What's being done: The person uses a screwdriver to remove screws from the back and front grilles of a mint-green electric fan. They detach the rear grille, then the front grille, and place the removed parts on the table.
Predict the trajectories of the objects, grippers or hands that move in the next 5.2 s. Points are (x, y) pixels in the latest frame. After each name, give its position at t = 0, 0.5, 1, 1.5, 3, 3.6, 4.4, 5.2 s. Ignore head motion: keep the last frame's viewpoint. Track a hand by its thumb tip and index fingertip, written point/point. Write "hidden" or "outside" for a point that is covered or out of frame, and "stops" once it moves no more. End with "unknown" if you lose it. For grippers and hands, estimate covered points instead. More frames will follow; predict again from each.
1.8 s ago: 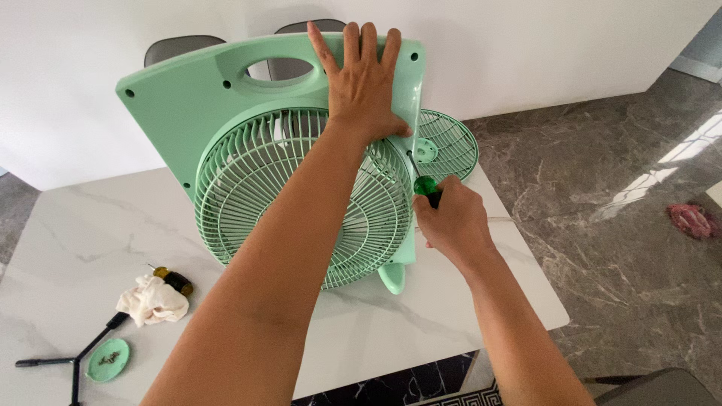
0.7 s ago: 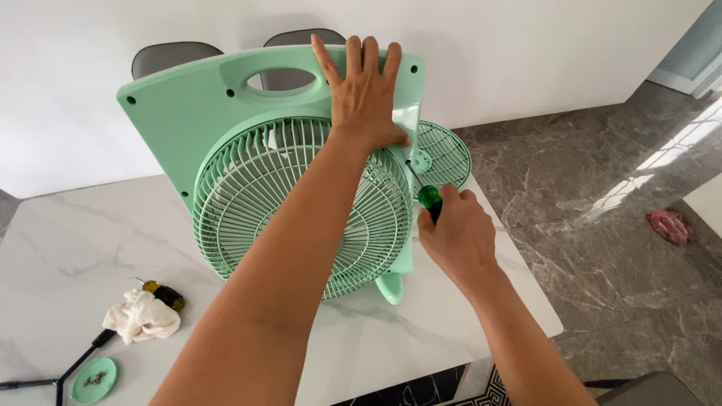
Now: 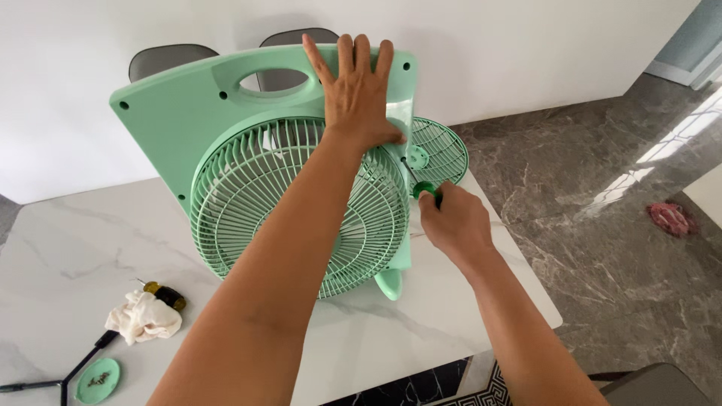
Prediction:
mint-green box fan: (282, 174) (285, 172) (294, 181) (287, 177) (284, 175) (281, 175) (285, 178) (267, 185)
green-and-black screwdriver: (423, 189) (425, 196) (427, 209) (426, 209) (424, 208) (426, 203) stops
left hand: (399, 139)/(383, 46) (398, 141)/(384, 49) (409, 149)/(398, 64) (404, 143)/(397, 118) (411, 124)/(387, 131) (411, 127)/(389, 134) (414, 128)/(388, 133) (397, 144)/(384, 136)
right hand: (425, 194)/(436, 211) (421, 206)/(436, 211) (414, 229)/(434, 221) (420, 223)/(427, 222) (437, 206)/(424, 226) (443, 201)/(429, 223) (421, 221)/(441, 218) (424, 211)/(437, 216)

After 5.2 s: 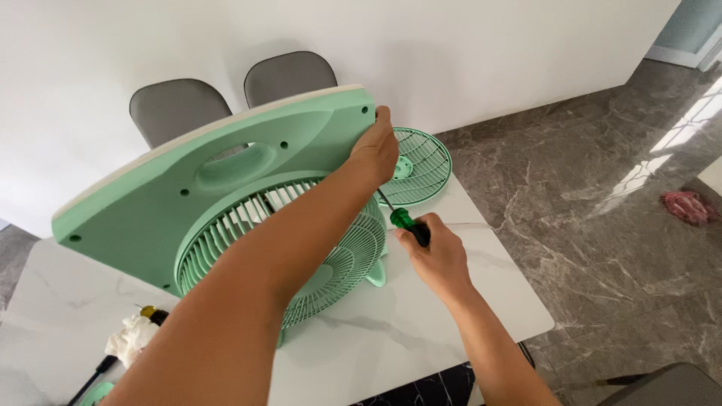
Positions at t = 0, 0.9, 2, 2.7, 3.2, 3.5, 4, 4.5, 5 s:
mint-green box fan: (248, 209) (254, 205) (253, 205) (251, 204) (252, 201) (252, 202) (250, 203) (251, 210) (282, 227)
green-and-black screwdriver: (402, 219) (400, 222) (390, 217) (396, 216) (393, 218) (392, 218) (393, 222) (428, 229) (417, 181)
left hand: (376, 162)/(363, 154) (385, 156)/(366, 158) (379, 113)/(359, 90) (378, 115)/(359, 92) (374, 114)/(360, 93) (376, 114)/(363, 94) (376, 113)/(363, 95) (391, 121)/(374, 61) (211, 209)/(95, 206)
right hand: (398, 232)/(413, 235) (413, 224)/(410, 241) (395, 231)/(402, 248) (409, 212)/(398, 227) (401, 215)/(394, 234) (389, 215)/(394, 239) (407, 214)/(388, 238) (429, 230)/(425, 236) (406, 192)/(405, 179)

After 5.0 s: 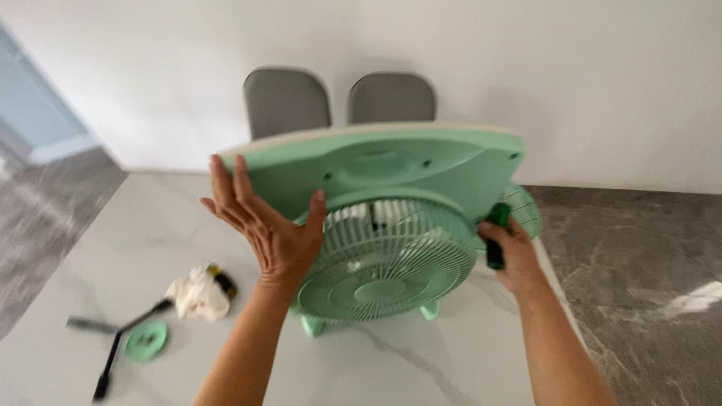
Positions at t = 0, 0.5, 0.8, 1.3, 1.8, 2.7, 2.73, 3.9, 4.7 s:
mint-green box fan: (378, 226) (358, 217) (341, 219) (343, 245) (346, 261) (344, 256) (344, 256) (328, 255) (335, 266)
green-and-black screwdriver: (499, 220) (477, 202) (461, 189) (439, 207) (431, 219) (430, 222) (431, 223) (331, 178) (426, 220)
white cloth: (199, 294) (199, 294) (199, 294) (199, 294) (199, 294) (199, 294) (199, 294) (174, 283) (240, 253)
left hand: (319, 190)/(238, 159) (250, 210)/(242, 199) (253, 175)/(254, 193) (284, 190)/(294, 212) (288, 207)/(302, 234) (279, 220)/(293, 231) (279, 220)/(293, 232) (194, 291)/(182, 288) (257, 253)/(266, 268)
right hand: (485, 227)/(485, 214) (468, 204)/(462, 193) (449, 188)/(444, 194) (424, 202)/(428, 216) (417, 216)/(421, 234) (420, 223)/(421, 232) (420, 223)/(421, 231) (324, 191)/(334, 185) (418, 227)/(419, 230)

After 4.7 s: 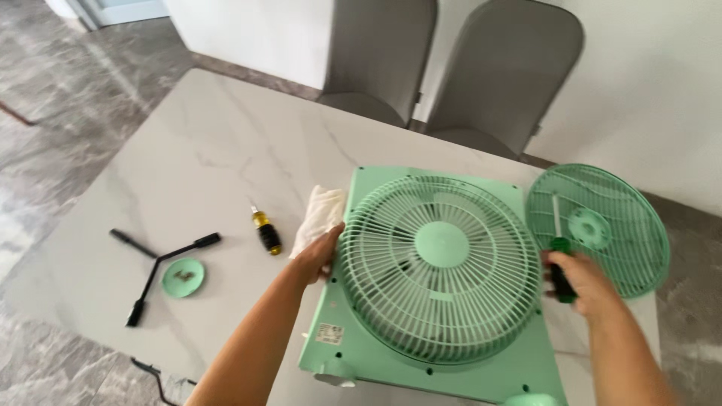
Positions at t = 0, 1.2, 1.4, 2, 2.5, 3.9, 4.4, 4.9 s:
mint-green box fan: (438, 276) (364, 231) (365, 242) (386, 259) (426, 280) (493, 297) (505, 311) (537, 326)
green-and-black screwdriver: (560, 248) (476, 193) (471, 201) (495, 232) (543, 272) (614, 307) (621, 315) (654, 327)
left hand: (340, 225)/(342, 240) (250, 206)/(273, 212) (255, 220)/(268, 220) (281, 228)/(302, 233) (329, 229)/(336, 235) (568, 327)/(551, 270) (566, 346)/(560, 285) (570, 369)/(552, 322)
right hand: (548, 254)/(543, 255) (464, 200)/(459, 198) (461, 209)/(457, 208) (484, 240)/(481, 236) (530, 279)/(528, 275) (597, 317)/(599, 320) (619, 329)/(629, 314) (662, 346)/(655, 333)

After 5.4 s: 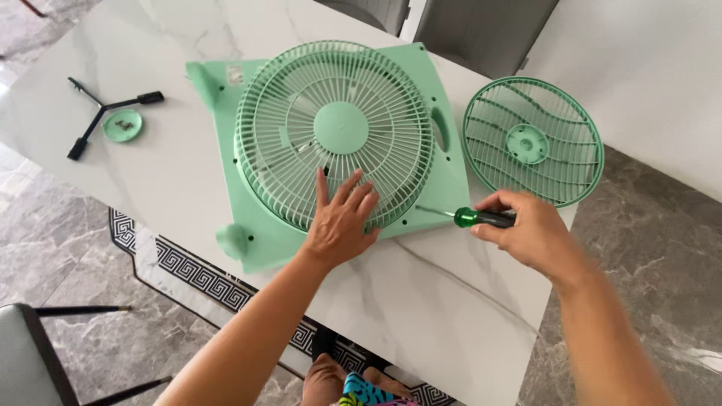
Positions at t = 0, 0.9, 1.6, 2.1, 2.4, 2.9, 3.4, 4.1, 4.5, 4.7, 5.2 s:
green-and-black screwdriver: (466, 217) (428, 211) (411, 215) (407, 221) (405, 220) (402, 217) (404, 217) (412, 221) stops
left hand: (378, 233)/(376, 195) (385, 235)/(390, 190) (382, 235)/(387, 191) (381, 231)/(387, 194) (398, 238)/(404, 211) (409, 233)/(409, 212) stops
right hand: (473, 232)/(478, 216) (433, 215)/(449, 198) (413, 221)/(423, 202) (409, 230)/(420, 202) (412, 226)/(424, 202) (408, 211)/(423, 186) (401, 211)/(438, 218) (419, 222)/(426, 209) (410, 220)/(428, 191) (417, 201)/(445, 210) (418, 201)/(447, 214)

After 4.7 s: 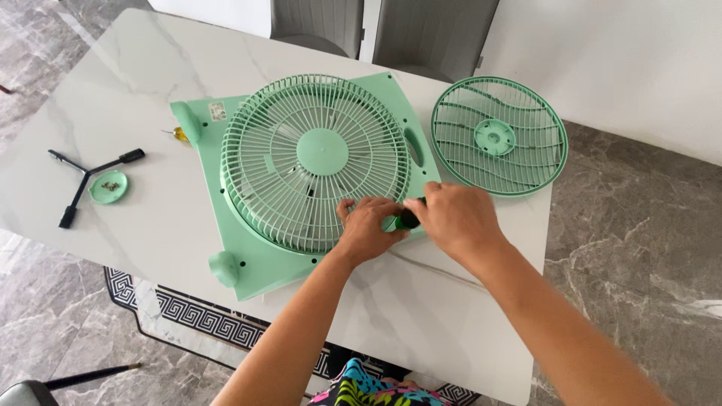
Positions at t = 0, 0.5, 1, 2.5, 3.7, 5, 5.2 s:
green-and-black screwdriver: (405, 219) (403, 219) (404, 221) (404, 220) (406, 217) (418, 183) (427, 161)
left hand: (404, 238)/(402, 215) (403, 238)/(402, 217) (402, 239)/(401, 217) (399, 238)/(399, 219) (397, 238)/(400, 219) (371, 229)/(388, 203) (371, 232)/(387, 212)
right hand: (406, 200)/(433, 205) (407, 200)/(435, 208) (408, 206)/(440, 215) (403, 212)/(440, 221) (403, 210)/(424, 205) (447, 157)/(458, 157) (480, 122)/(467, 126)

